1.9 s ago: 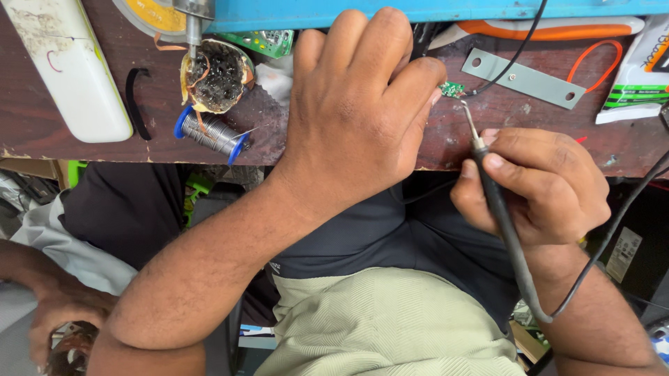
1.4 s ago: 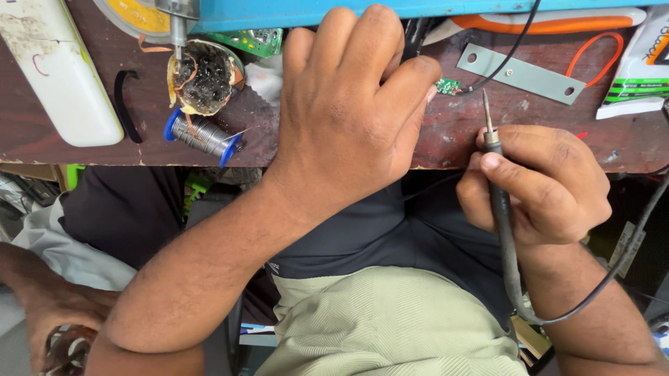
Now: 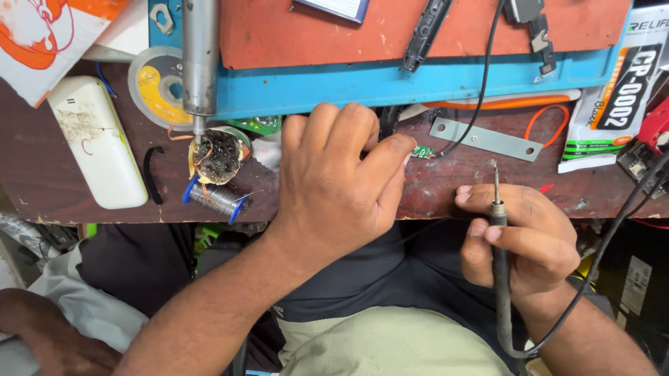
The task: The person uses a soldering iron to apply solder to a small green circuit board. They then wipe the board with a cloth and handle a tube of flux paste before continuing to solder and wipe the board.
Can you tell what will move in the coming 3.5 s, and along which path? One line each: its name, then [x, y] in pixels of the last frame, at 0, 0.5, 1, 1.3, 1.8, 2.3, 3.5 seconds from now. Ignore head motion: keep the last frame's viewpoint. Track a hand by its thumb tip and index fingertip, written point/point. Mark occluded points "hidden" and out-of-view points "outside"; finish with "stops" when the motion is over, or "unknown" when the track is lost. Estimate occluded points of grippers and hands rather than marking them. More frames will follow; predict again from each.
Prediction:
soldering iron: [501, 261] [495, 261] [492, 259] [492, 259] [482, 250] outside hidden
left hand: [401, 160]/[407, 144] [398, 157]/[406, 145] [398, 158]/[406, 146] [400, 157]/[406, 146] [395, 159]/[403, 146] [394, 152]/[395, 138] [391, 147]/[395, 130]
right hand: [472, 214]/[503, 223] [466, 211]/[495, 220] [463, 208]/[493, 219] [464, 208]/[494, 218] [455, 203]/[472, 201] outside [536, 69]/outside

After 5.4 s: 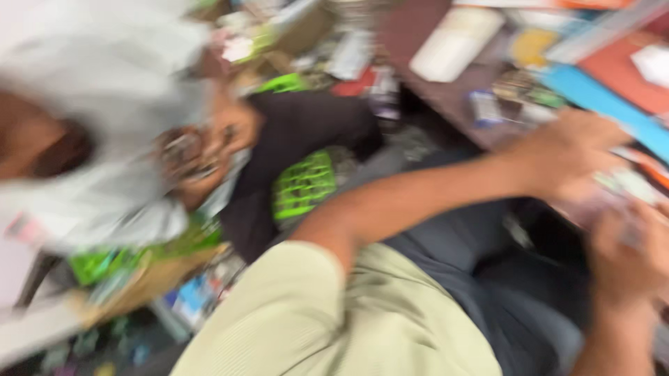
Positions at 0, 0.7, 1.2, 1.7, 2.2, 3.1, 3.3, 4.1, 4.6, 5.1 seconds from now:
left hand: [613, 186]/[653, 161] [585, 184]/[596, 177] [586, 184]/[601, 175] [595, 184]/[611, 173] [591, 184]/[607, 173] [592, 183]/[607, 173] [590, 184]/[609, 172] [594, 182]/[609, 174] [590, 187]/[605, 178] [596, 188]/[602, 178]
right hand: [612, 211]/[620, 204] [611, 222]/[626, 208] [605, 217]/[610, 198] [600, 222]/[606, 211] [589, 220]/[596, 201] [604, 219]/[609, 207] [603, 219]/[607, 212] [601, 219]/[607, 212] [604, 214]/[622, 199] [599, 214]/[615, 210]

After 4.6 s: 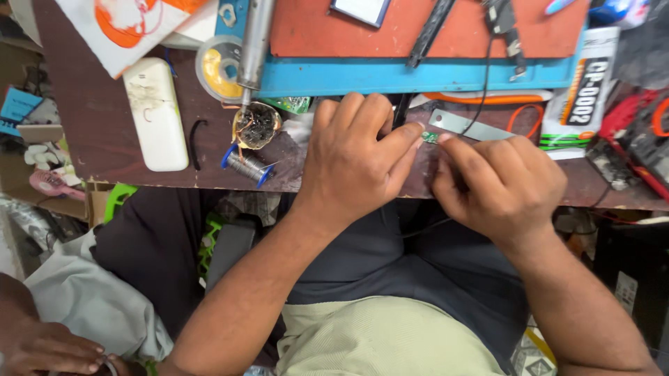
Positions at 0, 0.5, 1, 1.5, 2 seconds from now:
left hand: [414, 142]/[418, 128] [419, 142]/[415, 132] [411, 149]/[406, 141] [413, 144]/[406, 132] [400, 145]/[405, 131]
right hand: [448, 154]/[448, 136] [448, 148]/[455, 141] [443, 157]/[455, 156] [439, 167]/[450, 165] [441, 171]/[448, 172]

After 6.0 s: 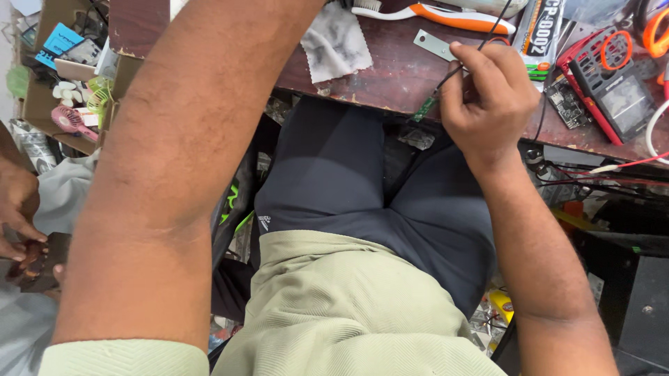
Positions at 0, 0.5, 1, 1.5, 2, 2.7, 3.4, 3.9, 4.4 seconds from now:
small green circuit board with black cable: [425, 108] [431, 111] [429, 104] [436, 100] [430, 65] [422, 8] stops
long black plastic casing: hidden hidden hidden [417, 129] [390, 31] [404, 49] [406, 40] [407, 31] [409, 32]
red and black multimeter: [612, 86] [612, 86] [612, 86] [612, 86] [612, 86] [612, 86] [612, 86] [612, 86] [636, 83]
right hand: [462, 67]/[459, 50] [474, 58]/[478, 41] [457, 65]/[460, 43] [465, 54]/[472, 33] [454, 58]/[463, 29] [429, 76]/[433, 59] [422, 82]/[425, 63] [481, 64]/[494, 56] outside

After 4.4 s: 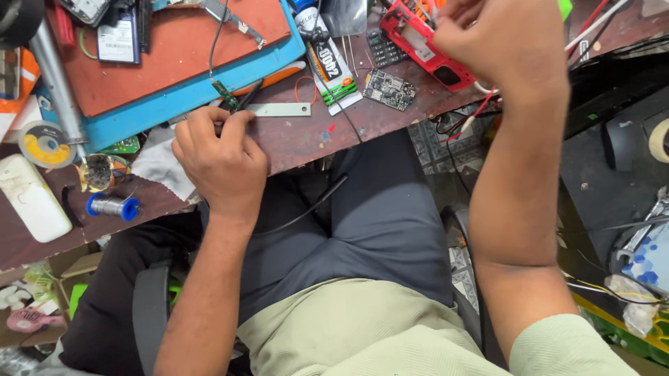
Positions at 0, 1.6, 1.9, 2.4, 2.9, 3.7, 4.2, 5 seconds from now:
red and black multimeter: [429, 44] hidden outside stops
CP-0002 tube: [329, 65] [329, 65] [329, 51] outside [345, 12] [341, 23] stops
left hand: [240, 129]/[246, 119] [247, 127]/[249, 119] [247, 126]/[250, 120] [242, 130]/[248, 122] [246, 129]/[249, 122] [242, 133]/[245, 122] [248, 135]/[243, 137] [243, 135]/[240, 122]
right hand: [445, 19]/[453, 19] outside [321, 63]/[341, 24] [372, 18]/outside [362, 18]/outside [268, 116]/[249, 107] [286, 110]/[272, 109] [264, 115]/[249, 106]

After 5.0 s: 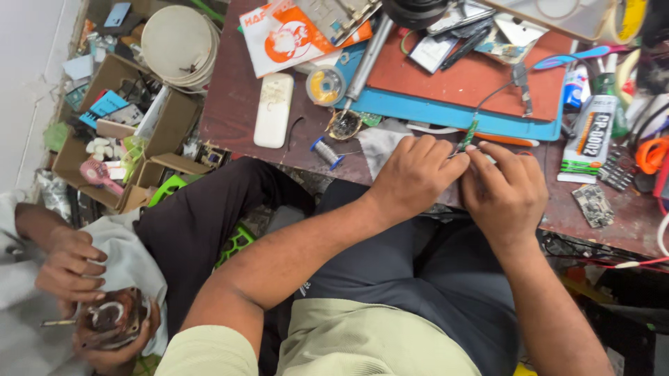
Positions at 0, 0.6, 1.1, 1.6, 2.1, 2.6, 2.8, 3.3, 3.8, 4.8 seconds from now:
left hand: [453, 169]/[460, 158] [449, 168]/[466, 146] [450, 168]/[477, 132] [450, 169]/[480, 132] [448, 168]/[476, 136] [452, 171]/[479, 137] [448, 172]/[482, 136] [449, 171]/[474, 133] [454, 168]/[444, 159] [448, 171]/[478, 138]
right hand: [472, 163]/[473, 151] [466, 168]/[476, 152] [461, 167]/[486, 136] [461, 169]/[485, 144] [463, 167]/[497, 139] [461, 169]/[491, 142] [461, 170]/[490, 145] [461, 169]/[484, 140] [455, 176]/[518, 153] [457, 173]/[485, 147]

